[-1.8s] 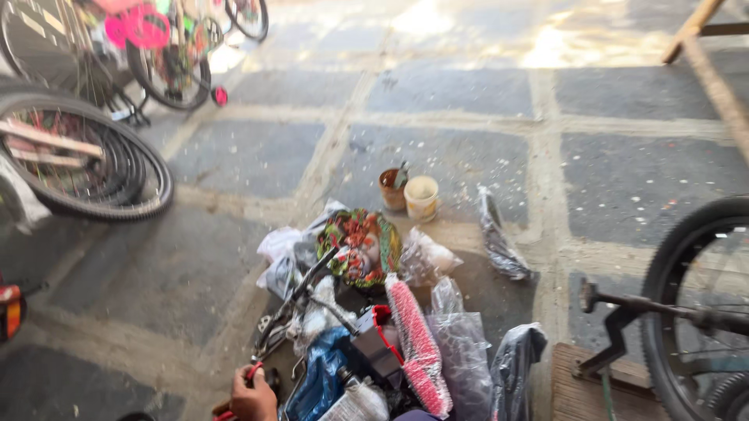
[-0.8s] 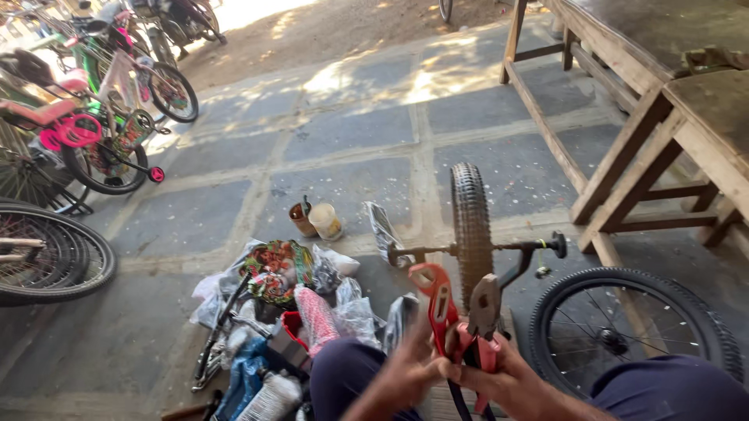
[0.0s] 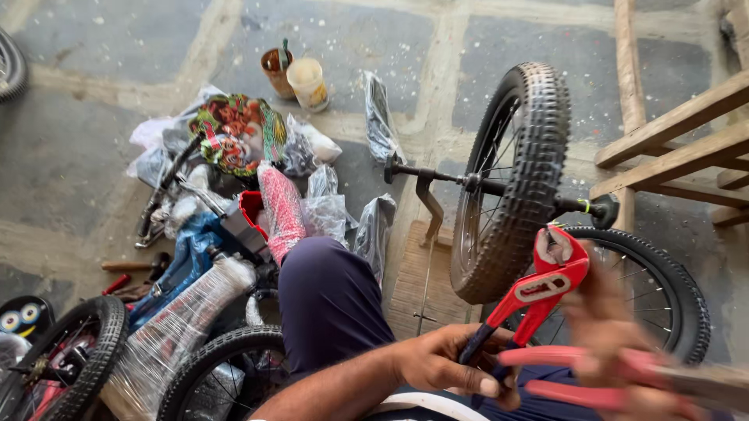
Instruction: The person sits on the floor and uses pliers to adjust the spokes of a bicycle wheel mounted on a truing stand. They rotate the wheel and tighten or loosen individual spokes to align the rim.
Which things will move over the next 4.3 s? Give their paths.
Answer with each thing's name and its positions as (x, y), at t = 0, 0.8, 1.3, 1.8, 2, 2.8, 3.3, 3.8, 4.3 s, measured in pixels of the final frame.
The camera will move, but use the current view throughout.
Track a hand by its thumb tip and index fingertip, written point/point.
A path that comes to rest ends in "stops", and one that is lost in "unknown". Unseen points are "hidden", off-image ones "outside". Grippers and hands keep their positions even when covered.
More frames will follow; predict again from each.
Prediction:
red and black groove-joint pliers: (536, 298) (460, 252) (606, 304) (555, 281) (555, 276) (553, 281) stops
red-handled combination pliers: (644, 380) (626, 311) (671, 325) (603, 282) (601, 278) (594, 278) stops
left hand: (488, 388)/(511, 350) (471, 310)/(456, 286) (502, 268)/(491, 245) (467, 187)/(455, 165) (468, 186)/(462, 158) (469, 173)/(463, 153) (470, 177)/(464, 153) (470, 179)/(467, 144) (474, 184)/(472, 177)
right hand: (646, 359)/(615, 350) (594, 307)/(574, 295) (611, 314)/(606, 285) (567, 269)/(573, 268) (565, 267)/(580, 266) (562, 266)/(573, 264) stops

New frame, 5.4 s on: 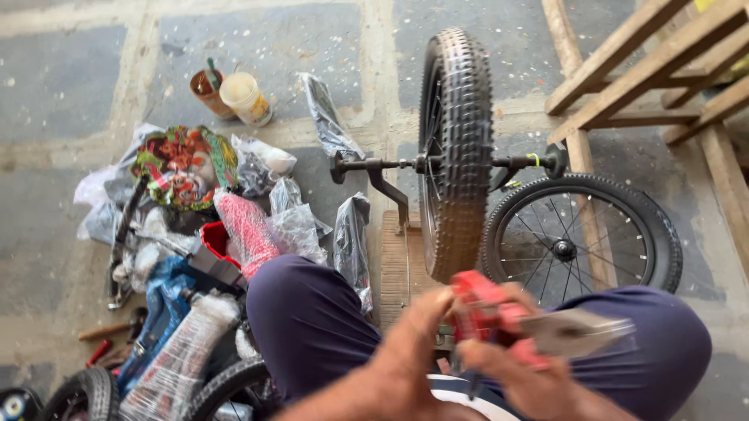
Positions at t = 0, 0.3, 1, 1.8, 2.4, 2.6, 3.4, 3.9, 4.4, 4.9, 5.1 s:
red and black groove-joint pliers: (470, 306) (383, 276) (335, 211) (349, 213) (441, 289) (464, 304) (385, 232) (403, 208) (410, 204) stops
red-handled combination pliers: (536, 333) (407, 314) (315, 196) (335, 205) (470, 266) (516, 287) (563, 232) (559, 241) (555, 247) (544, 243) (547, 236)
left hand: (469, 388)/(445, 300) (441, 371)/(439, 331) (364, 238)/(348, 209) (376, 250)/(359, 211) (447, 358)/(447, 268) (473, 390)/(473, 293) (407, 256)/(405, 231) (414, 240)/(408, 224) (416, 226)/(407, 216) (417, 229)/(400, 204) (426, 243)/(410, 213)
right hand: (474, 347)/(474, 302) (402, 348)/(411, 289) (499, 176)/(493, 160) (483, 168)/(491, 172) (468, 346)/(487, 252) (498, 300)/(489, 259) (538, 250)/(553, 244) (552, 241)/(542, 235) (550, 244)/(540, 237) (537, 249)/(532, 238) (527, 261)/(528, 252)

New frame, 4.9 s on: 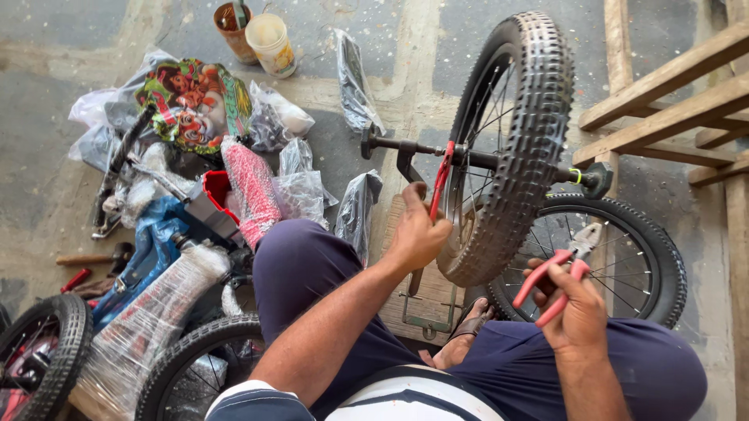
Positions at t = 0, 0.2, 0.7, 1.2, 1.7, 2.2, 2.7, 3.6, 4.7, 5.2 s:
red-handled combination pliers: (568, 263) (573, 257) (505, 227) (495, 219) (493, 224) (496, 227) hidden hidden (492, 273) (503, 277)
left hand: (441, 224)/(426, 196) (448, 240)/(435, 207) (444, 236)/(444, 211) (437, 240)/(440, 220) (434, 243)/(437, 222) (438, 241)/(433, 220) (442, 236)/(436, 221) (440, 238)/(427, 205) (427, 248)/(425, 212) (430, 249)/(425, 209)
right hand: (559, 268)/(555, 256) (548, 277)/(550, 269) (486, 254)/(486, 231) (478, 226)/(482, 212) (480, 225)/(492, 205) (486, 228)/(474, 219) (475, 227)/(481, 199) (485, 227)/(473, 224) (476, 238)/(462, 236) (489, 246)/(476, 248)

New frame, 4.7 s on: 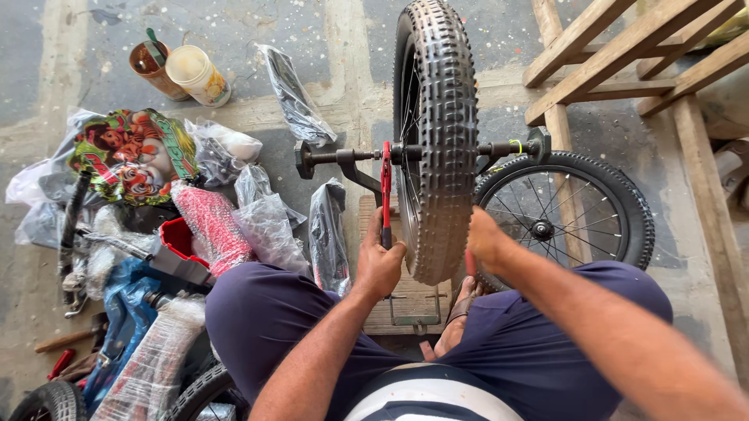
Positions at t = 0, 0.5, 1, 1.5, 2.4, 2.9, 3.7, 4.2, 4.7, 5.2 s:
red and black groove-joint pliers: (386, 199) (389, 197) (386, 196) (387, 202) (610, 230) (571, 216) (549, 219) (553, 215) (555, 219) (546, 221)
red-handled combination pliers: (470, 251) (482, 252) (468, 251) (483, 263) (671, 227) (606, 210) (582, 210) (586, 206) (588, 209) (577, 213)
bicycle wheel with knobby, dusty tyre: (435, 146) (435, 146) (435, 146) (435, 146) (435, 146) (436, 138) (420, 143) (425, 140) (425, 140) (437, 146)
left hand: (399, 245)/(389, 208) (403, 244)/(389, 206) (401, 244)/(388, 206) (406, 246)/(390, 206) (462, 298)/(427, 242) (467, 276)/(443, 244) (429, 290)/(407, 245) (462, 278)/(443, 250) (465, 274)/(448, 253) (463, 272)/(446, 246)
right hand: (446, 221)/(434, 222) (461, 225)/(450, 229) (443, 218)/(429, 212) (457, 234)/(444, 224) (585, 237)/(577, 231) (563, 209)/(569, 200) (544, 215)/(550, 205) (545, 213)/(551, 203) (545, 216)/(556, 199) (535, 221)/(541, 210)

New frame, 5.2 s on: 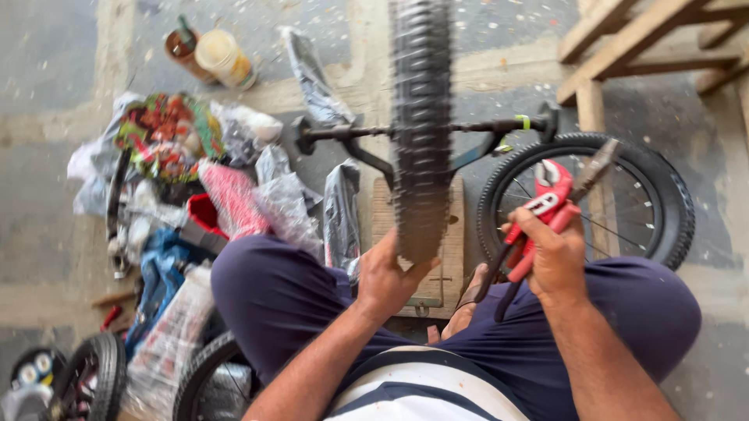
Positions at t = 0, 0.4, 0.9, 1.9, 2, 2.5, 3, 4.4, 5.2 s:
red and black groove-joint pliers: (536, 214) (535, 228) (425, 283) (338, 171) (347, 176) (374, 189) (385, 179) stops
red-handled combination pliers: (570, 207) (575, 220) (474, 292) (576, 204) (572, 202) (565, 200) (550, 201) hidden hidden
left hand: (437, 259)/(421, 231) (422, 271)/(398, 224) (431, 379)/(434, 312) (366, 198)/(368, 190) (369, 212)/(375, 191) (384, 234)/(389, 204) (395, 218)/(401, 204) (400, 232)/(397, 197) (395, 231)/(394, 199)
right hand: (523, 213)/(533, 202) (528, 226)/(536, 211) (417, 310)/(415, 274) (538, 203)/(542, 201) (536, 202)/(540, 201) (530, 198)/(534, 197) (514, 201)/(519, 201) (431, 198)/(453, 152) (435, 193)/(441, 169)

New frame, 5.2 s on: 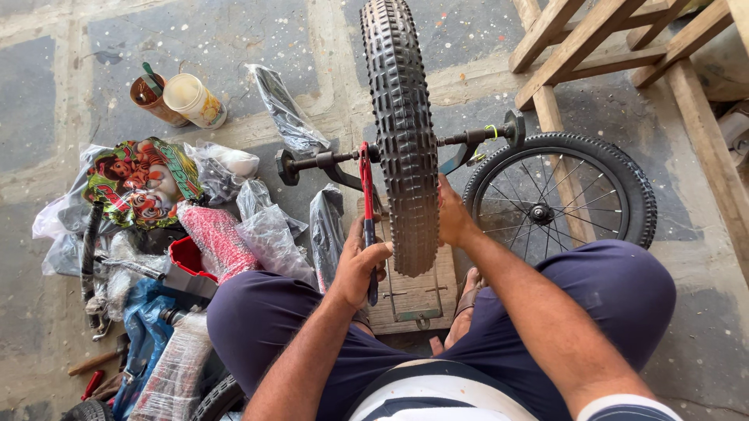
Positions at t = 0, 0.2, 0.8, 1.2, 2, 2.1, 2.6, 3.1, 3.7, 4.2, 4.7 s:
red and black groove-joint pliers: (367, 199) (366, 199) (367, 213) (342, 230) hidden hidden hidden hidden hidden hidden hidden
red-handled combination pliers: hidden (444, 243) (458, 233) (515, 244) hidden hidden hidden hidden hidden hidden hidden
bicycle wheel with knobby, dusty tyre: (401, 143) (401, 143) (401, 143) (401, 143) (412, 135) (410, 136) (409, 128) (398, 131) (399, 135) (387, 114) (387, 114)
left hand: (389, 246)/(383, 215) (388, 248)/(381, 214) (386, 257)/(376, 221) (382, 279)/(364, 230) (437, 245)/(401, 188) (413, 267)/(395, 220) (428, 257)/(414, 226) (424, 246)/(404, 218) (349, 51)/(392, 59) (346, 221)/(354, 217) (364, 223)/(372, 226)
right hand: (420, 204)/(421, 180) (429, 203)/(416, 190) (443, 242)/(431, 234) (468, 275)/(477, 245) unknown

